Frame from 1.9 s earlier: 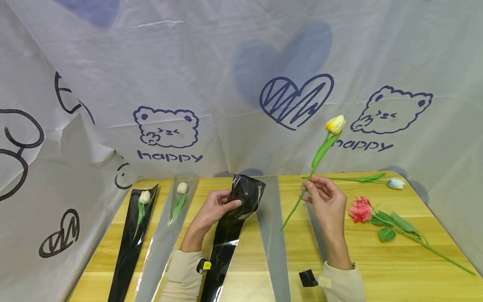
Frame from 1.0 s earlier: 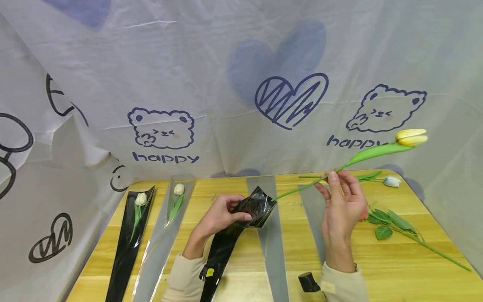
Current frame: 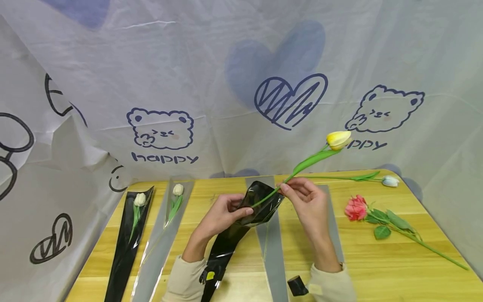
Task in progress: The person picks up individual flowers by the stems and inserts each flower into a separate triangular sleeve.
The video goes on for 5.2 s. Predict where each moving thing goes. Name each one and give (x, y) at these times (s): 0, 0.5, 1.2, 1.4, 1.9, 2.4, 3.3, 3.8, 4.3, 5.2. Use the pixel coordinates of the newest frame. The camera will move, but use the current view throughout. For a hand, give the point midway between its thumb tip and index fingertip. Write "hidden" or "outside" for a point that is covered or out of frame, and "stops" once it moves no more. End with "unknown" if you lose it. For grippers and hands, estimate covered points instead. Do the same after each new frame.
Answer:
yellow tulip: (296, 171) (295, 171) (277, 193) (276, 194) (270, 191) (273, 194) (255, 205) (258, 202) (256, 201) (259, 197)
black triangular sleeve: (231, 235) (232, 235) (229, 238) (229, 238) (232, 235) (233, 234) (232, 234) (232, 225) (233, 224) (255, 214)
left hand: (251, 207) (251, 207) (254, 209) (253, 210) (249, 205) (249, 209) (254, 204) (248, 207) (246, 206) (246, 196)
right hand: (280, 183) (278, 183) (265, 199) (264, 200) (285, 181) (294, 177) (271, 189) (282, 186) (287, 187) (273, 185)

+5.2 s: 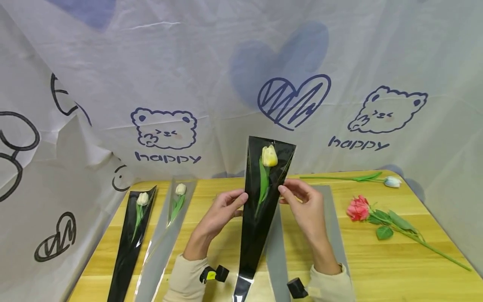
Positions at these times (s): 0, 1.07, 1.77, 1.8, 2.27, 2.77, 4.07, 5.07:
yellow tulip: (262, 197) (238, 206) (223, 213) stops
black triangular sleeve: (258, 214) (238, 228) (226, 239) (227, 238) (224, 225) stops
pink rose: (401, 230) (401, 230) (401, 230) (401, 230) (401, 230) hidden (397, 182) (359, 159)
translucent gray triangular sleeve: (275, 240) (275, 240) (275, 240) (275, 240) (274, 231) (259, 230) (268, 230) (268, 225)
left hand: (249, 196) (231, 200) (218, 200) (221, 199) (259, 200) (257, 202) (257, 187) (266, 195)
right hand: (276, 185) (288, 181) (336, 181) (337, 181) (376, 187) unknown

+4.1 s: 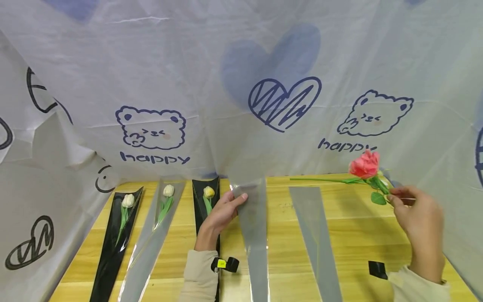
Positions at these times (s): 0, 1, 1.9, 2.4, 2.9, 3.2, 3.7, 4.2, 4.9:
pink rose: (385, 188) (347, 168) (377, 165) (388, 165) (366, 164) (345, 166) (322, 175) (302, 181) (292, 189)
left hand: (247, 189) (256, 197) (258, 207) (265, 209) (269, 209) (269, 209) (270, 207) stops
right hand: (380, 193) (337, 169) (360, 167) (364, 167) (339, 167) (326, 168) (308, 175) (297, 180) (290, 186)

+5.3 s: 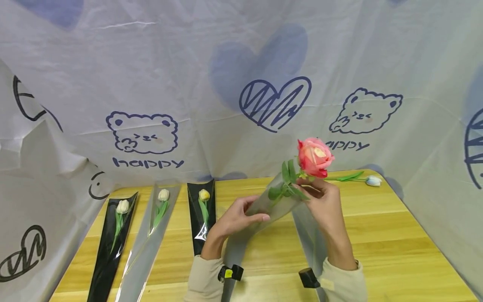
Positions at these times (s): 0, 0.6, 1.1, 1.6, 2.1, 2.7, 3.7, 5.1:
pink rose: (285, 189) (284, 192) (283, 193) (280, 199) (277, 201) (274, 202) (272, 197) (267, 199)
translucent gray triangular sleeve: (244, 232) (243, 230) (243, 231) (244, 232) (245, 232) (246, 232) (260, 231) (256, 211)
left hand: (267, 205) (266, 209) (266, 211) (269, 211) (270, 206) (270, 205) (274, 197) (265, 200)
right hand: (291, 183) (293, 185) (299, 178) (297, 184) (295, 189) (295, 191) (293, 181) (305, 172)

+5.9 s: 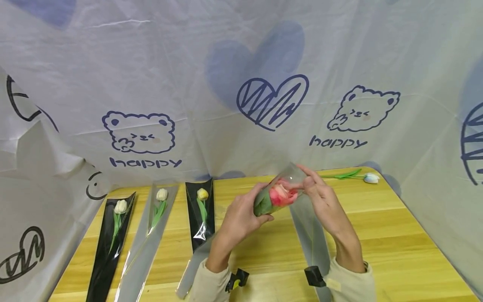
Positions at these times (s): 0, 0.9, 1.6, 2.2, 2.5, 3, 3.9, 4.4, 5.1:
pink rose: (263, 205) (236, 208) (241, 216) (234, 222) stops
translucent gray triangular sleeve: (254, 213) (242, 232) (245, 238) (243, 242) stops
translucent gray triangular sleeve: (312, 236) (312, 236) (312, 236) (312, 236) (296, 237) (272, 229) (232, 225) stops
pale blue-white tulip: (337, 176) (337, 176) (337, 176) (337, 176) (335, 176) (338, 176) (334, 180) (343, 186) (359, 166)
left hand: (267, 199) (236, 188) (238, 192) (293, 205) (288, 206) (271, 198) (230, 186) (222, 181) (225, 184)
right hand: (294, 176) (332, 165) (339, 168) (333, 175) (323, 179) (319, 183) (325, 184) (335, 194) (348, 172)

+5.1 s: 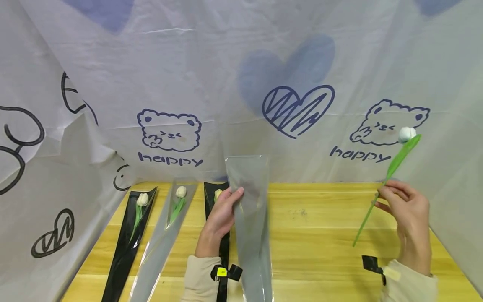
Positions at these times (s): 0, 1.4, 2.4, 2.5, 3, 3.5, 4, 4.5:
translucent gray triangular sleeve: (251, 225) (242, 232) (240, 216) stops
pale blue-white tulip: (388, 177) (336, 166) (357, 164) (364, 164) (384, 164) (390, 167) (381, 166) (366, 164)
left hand: (244, 186) (247, 193) (249, 196) (249, 196) (249, 198) (251, 200) (253, 201) (256, 200)
right hand: (370, 185) (320, 174) (337, 169) (343, 169) (359, 169) (362, 169) (352, 168) (339, 168)

